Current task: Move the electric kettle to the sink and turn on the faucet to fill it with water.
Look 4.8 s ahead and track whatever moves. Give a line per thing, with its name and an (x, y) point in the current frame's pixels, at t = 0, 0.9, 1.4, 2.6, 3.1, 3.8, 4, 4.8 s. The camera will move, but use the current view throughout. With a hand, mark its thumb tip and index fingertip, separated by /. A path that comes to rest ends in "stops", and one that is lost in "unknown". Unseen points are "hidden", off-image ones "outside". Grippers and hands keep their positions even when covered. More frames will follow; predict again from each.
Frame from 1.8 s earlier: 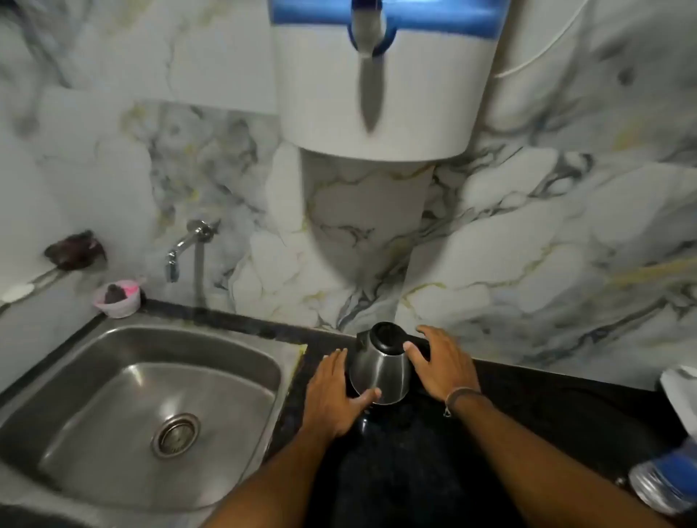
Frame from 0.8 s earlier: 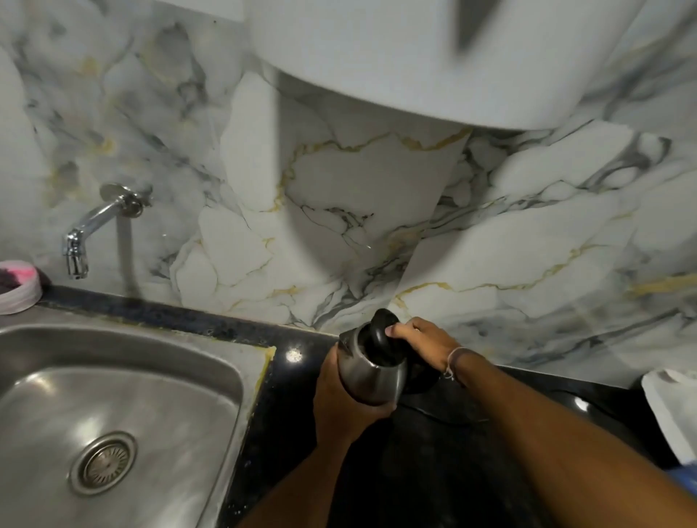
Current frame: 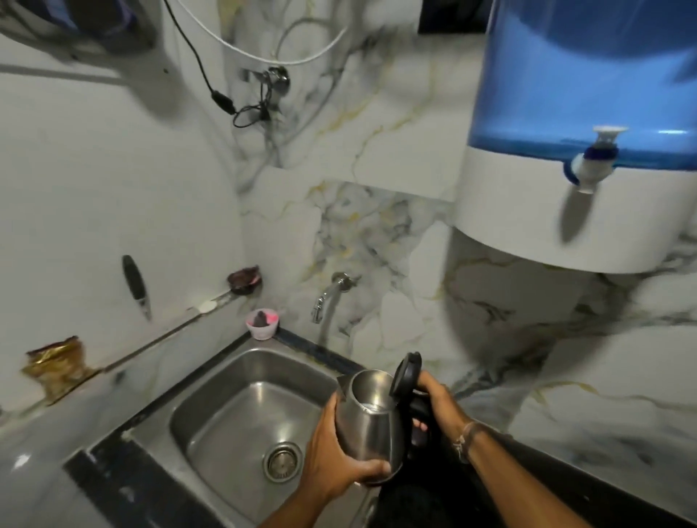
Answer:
steel electric kettle with black lid: (371, 424) (307, 369) (302, 361) (303, 364) stops
left hand: (392, 475)/(345, 387) (326, 310)/(311, 316) (324, 316)/(317, 319) (325, 316)/(317, 321) (325, 316)/(314, 321) (324, 317)/(316, 322) (324, 317)/(317, 321) (324, 316)/(327, 305)
right hand: (407, 372)/(395, 405) (332, 330)/(328, 356) (327, 324)/(322, 349) (330, 328)/(325, 349) stops

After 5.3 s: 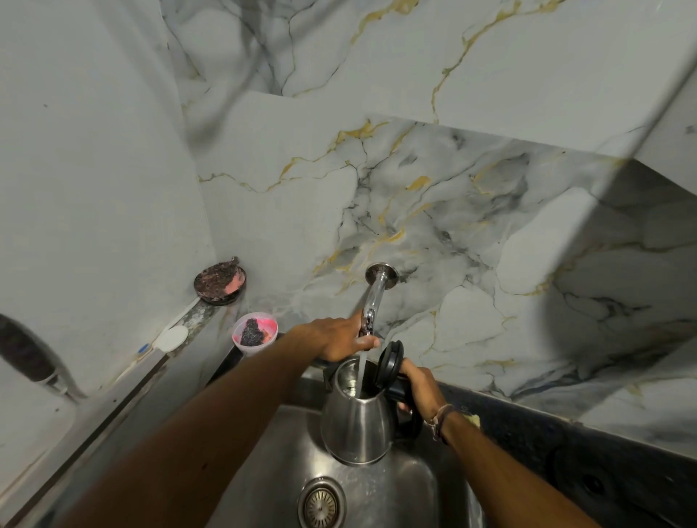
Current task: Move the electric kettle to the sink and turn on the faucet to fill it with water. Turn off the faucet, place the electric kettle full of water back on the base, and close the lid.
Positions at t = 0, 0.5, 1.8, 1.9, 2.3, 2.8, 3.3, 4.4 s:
steel electric kettle with black lid: (359, 415) (360, 415) (360, 416) (360, 416) (361, 419) (391, 434) (514, 474) (663, 483)
left hand: (381, 341)/(369, 312) (379, 341)/(370, 311) (388, 337)/(358, 325) (387, 334)/(355, 326) (366, 311)/(348, 315) (407, 511)/(352, 406) outside/(460, 419) outside/(597, 440)
right hand: (393, 358)/(383, 382) (393, 360)/(384, 383) (392, 361)/(380, 385) (393, 362)/(382, 384) (393, 364)/(384, 386) (434, 385)/(416, 401) (582, 424)/(540, 446) (680, 453)/(675, 469)

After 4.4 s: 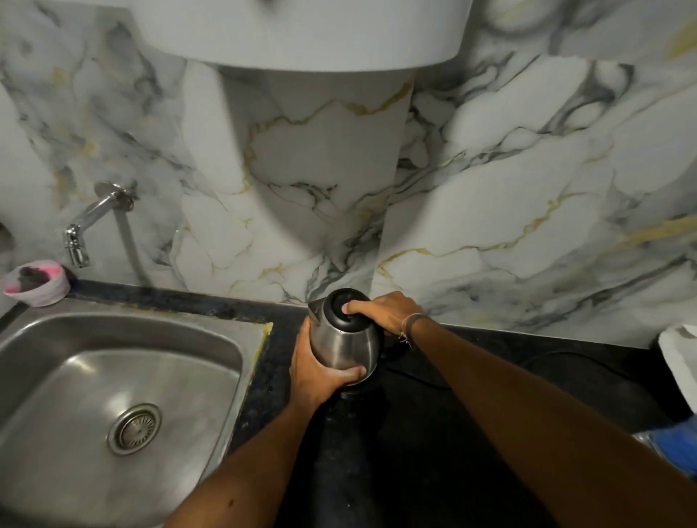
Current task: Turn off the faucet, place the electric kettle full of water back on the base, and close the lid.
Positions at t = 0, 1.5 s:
steel electric kettle with black lid: (345, 336) (357, 349)
left hand: (369, 374)/(313, 314) (376, 395)/(314, 318)
right hand: (340, 306)/(363, 324) (363, 305)/(393, 292)

